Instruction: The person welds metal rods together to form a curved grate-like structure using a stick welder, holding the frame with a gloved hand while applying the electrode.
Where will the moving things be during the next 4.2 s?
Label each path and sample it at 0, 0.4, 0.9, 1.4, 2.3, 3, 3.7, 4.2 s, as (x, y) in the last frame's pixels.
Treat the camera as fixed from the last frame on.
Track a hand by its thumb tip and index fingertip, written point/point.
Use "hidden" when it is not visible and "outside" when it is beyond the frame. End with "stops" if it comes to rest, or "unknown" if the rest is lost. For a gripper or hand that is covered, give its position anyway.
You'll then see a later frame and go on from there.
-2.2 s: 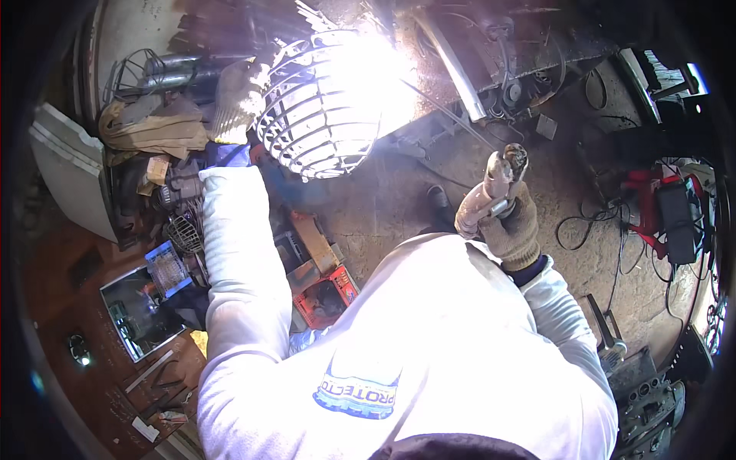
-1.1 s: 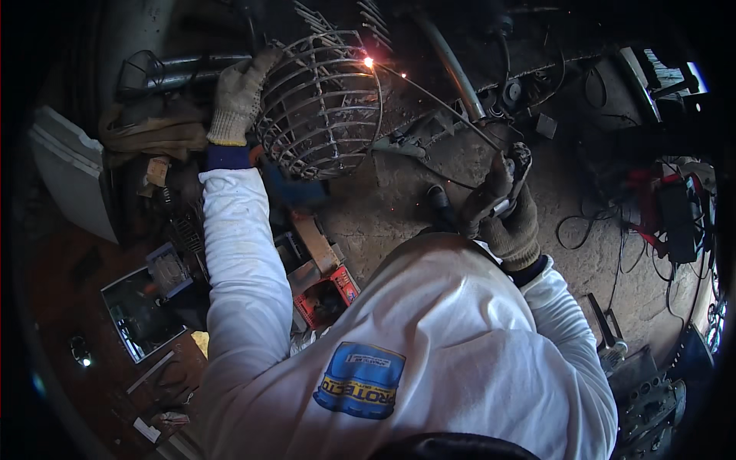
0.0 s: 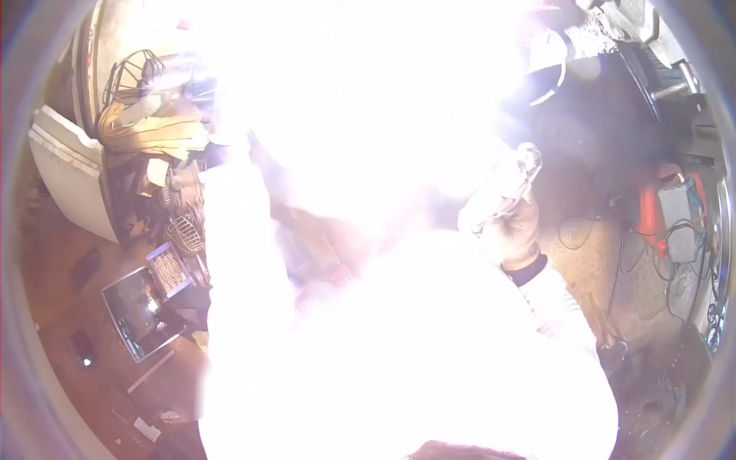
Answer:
curved metal rod grate: (319, 106) (320, 103) (320, 104) (319, 103) (316, 105) (317, 103) (316, 81) (331, 84)
welding electrode holder with electrode: (506, 186) (507, 180) (501, 177) (499, 176) (508, 178) (519, 175) (520, 183) (510, 181)
left hand: (264, 48)/(270, 57) (270, 49)/(275, 60) (270, 49)/(273, 60) (262, 54)/(265, 75) (260, 53)/(267, 59) (262, 56)/(268, 59) (264, 51)/(248, 72) (295, 65)/(258, 89)
right hand: (486, 210)/(491, 186) (487, 211)/(499, 177) (479, 212)/(494, 176) (485, 213)/(487, 183) (484, 211)/(499, 172) (494, 204)/(507, 170) (498, 213)/(509, 175) (488, 216)/(502, 179)

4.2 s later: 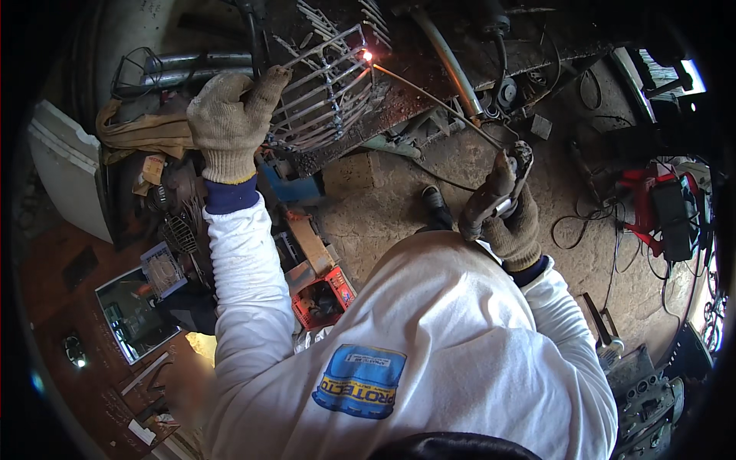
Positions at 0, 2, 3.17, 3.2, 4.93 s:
left hand: (287, 71)/(251, 95) (296, 68)/(255, 89) (291, 71)/(253, 87) (295, 74)/(252, 90) (282, 73)/(260, 73)

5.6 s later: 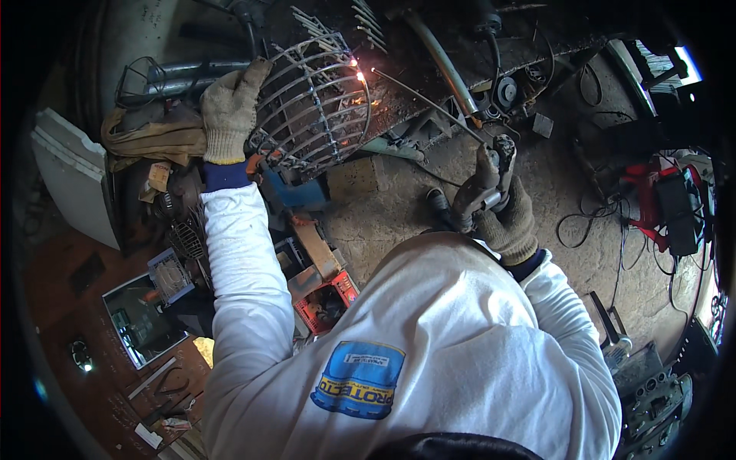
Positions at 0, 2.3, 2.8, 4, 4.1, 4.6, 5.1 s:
left hand: (263, 62)/(253, 82) (266, 71)/(261, 65) (266, 61)/(256, 80) stops

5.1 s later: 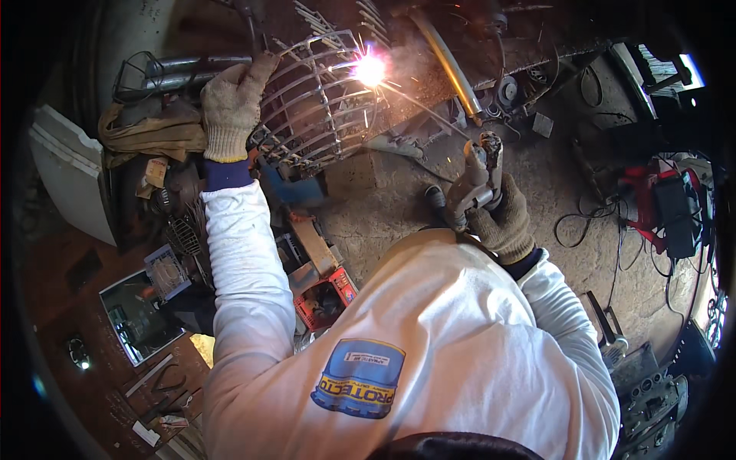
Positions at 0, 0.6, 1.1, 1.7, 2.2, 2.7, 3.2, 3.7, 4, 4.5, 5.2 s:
curved metal rod grate: (314, 100) (310, 100) (307, 89) (318, 86) (320, 85) (316, 83) (281, 97) (303, 75) (317, 52) (333, 60) (346, 63)
welding electrode holder with electrode: (477, 177) (493, 176) (499, 182) (483, 177) (476, 178) (482, 177) (524, 181) (521, 189) (537, 183) (555, 158) (564, 154)
left hand: (265, 59)/(257, 76) (262, 60)/(254, 79) (257, 62)/(238, 87) (279, 64)/(244, 93) (286, 60)/(250, 89) (277, 61)/(244, 87) (196, 91)/(214, 91) (247, 34)/(263, 36) (279, 11)/(277, 18) (320, 8)/(299, 16) (340, 13)/(316, 7)
right hand: (470, 213)/(477, 179) (479, 207)/(491, 177) (479, 213)/(492, 180) (469, 207)/(485, 175) (467, 205)/(481, 174) (468, 204)/(486, 173) (499, 206)/(520, 172) (489, 213)/(522, 174) (504, 209)/(539, 163) (529, 182)/(549, 142) (541, 180)/(559, 139)

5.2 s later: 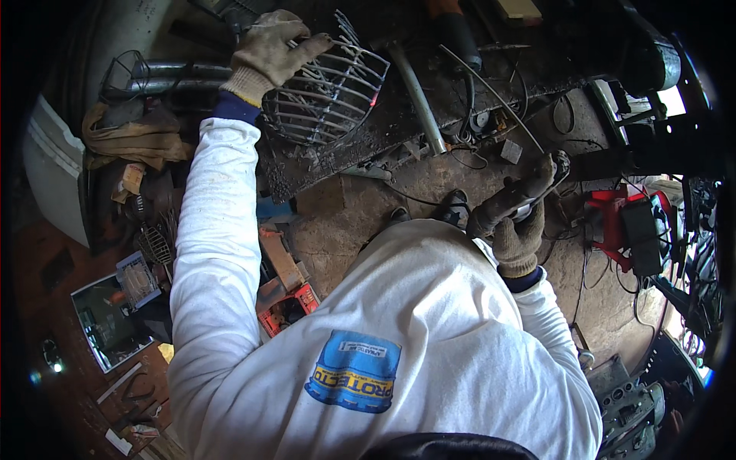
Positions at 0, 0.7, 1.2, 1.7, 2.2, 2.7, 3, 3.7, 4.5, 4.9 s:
curved metal rod grate: (325, 92) (326, 86) (326, 86) (326, 86) (339, 85) (341, 79) (332, 79) (331, 89) (319, 93) (308, 81)
welding electrode holder with electrode: (523, 192) (521, 247) (518, 251) (500, 261) (502, 273) (499, 267) (501, 266) (506, 261) (518, 284) (543, 278)
left hand: (326, 43)/(304, 34) (353, 194)/(350, 173) (306, 209)/(301, 201) (283, 167)/(276, 160) (328, 101)/(298, 56) (317, 101)/(291, 54) (296, 94)/(279, 60) (292, 84)/(282, 57) (286, 93)/(272, 76) (425, 135)/(428, 124)
right hand: (498, 216)/(521, 177) (495, 260)/(527, 241) (494, 263)/(518, 247) (475, 273)/(508, 253) (478, 279)/(504, 262) (475, 272)/(504, 255) (478, 273)/(503, 256) (476, 269)/(501, 253) (487, 286)/(506, 277) (516, 282)/(536, 271)

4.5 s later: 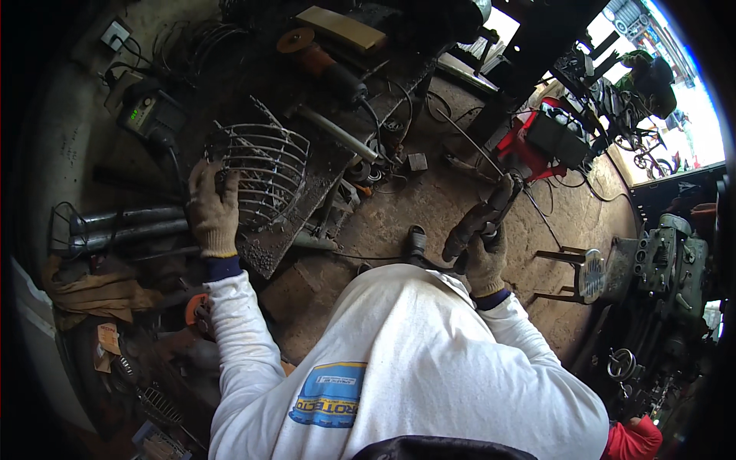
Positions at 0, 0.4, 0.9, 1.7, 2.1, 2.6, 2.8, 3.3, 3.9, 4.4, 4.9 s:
curved metal rod grate: (258, 170) (243, 165) stops
welding electrode holder with electrode: (488, 213) (501, 200) (517, 157) (514, 142) (514, 141) (510, 138) (512, 140) (524, 151) (551, 169) (535, 135) (521, 127)
short thin metal rod: hidden hidden hidden (376, 80) (377, 94) (366, 100) (365, 100) (372, 91) (374, 86) hidden hidden
left hand: (235, 173)/(218, 165) (356, 148)/(353, 140) (373, 94)/(364, 91) (373, 94)/(362, 91) (375, 106)/(362, 102) (367, 112)/(357, 111) (367, 110)/(357, 109) (374, 103)/(366, 105) (369, 94)/(361, 96) (506, 138)/(506, 134) (515, 161)/(506, 156)
right hand: (469, 233)/(476, 216) (487, 218)/(493, 200) (510, 173)/(511, 158) (511, 157)/(510, 145) (511, 156)/(511, 145) (507, 155)/(506, 143) (509, 156)/(509, 143) (521, 165)/(525, 155) (543, 179)/(548, 172) (533, 144)/(529, 144) (526, 129)/(513, 131)

